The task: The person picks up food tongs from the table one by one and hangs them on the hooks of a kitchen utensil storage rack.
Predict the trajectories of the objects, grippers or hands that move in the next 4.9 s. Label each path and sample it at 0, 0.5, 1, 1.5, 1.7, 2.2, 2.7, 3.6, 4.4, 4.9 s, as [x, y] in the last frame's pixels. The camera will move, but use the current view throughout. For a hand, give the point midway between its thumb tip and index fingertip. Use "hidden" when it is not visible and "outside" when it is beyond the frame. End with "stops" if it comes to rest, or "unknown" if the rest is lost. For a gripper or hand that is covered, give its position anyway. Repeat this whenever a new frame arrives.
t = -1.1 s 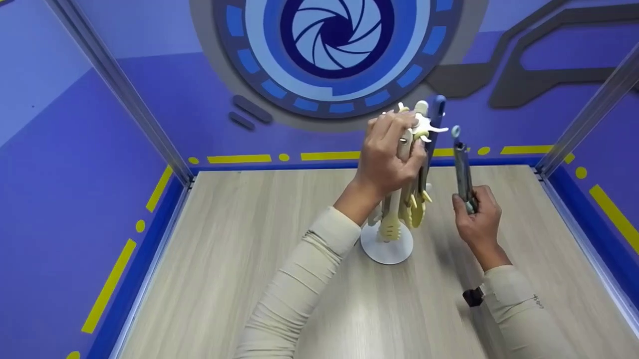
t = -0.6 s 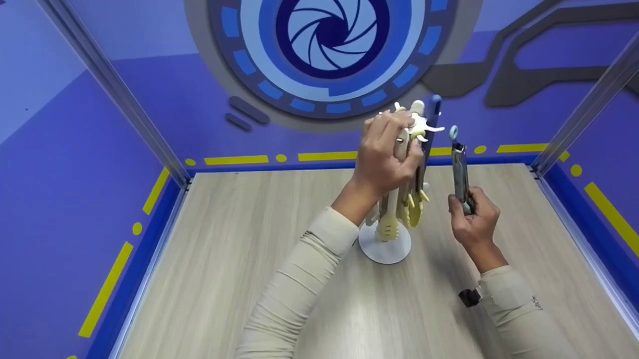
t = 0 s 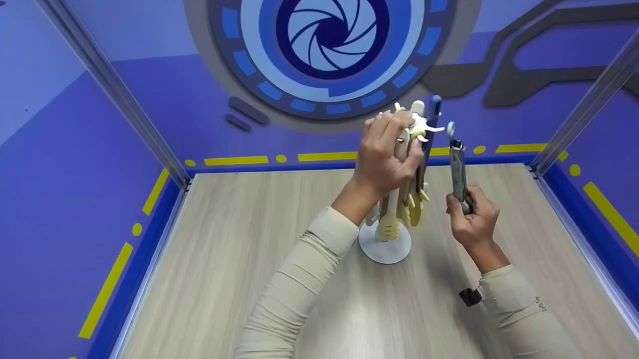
gray-green food tongs with teal hanging loop: [458, 175] [457, 176] [454, 175] [446, 175] [442, 175] [433, 175] [423, 176] stops
right hand: [455, 200] [455, 201] [453, 201] [443, 201] [437, 200] [426, 199] [415, 199] [412, 199] [413, 195] [411, 193]

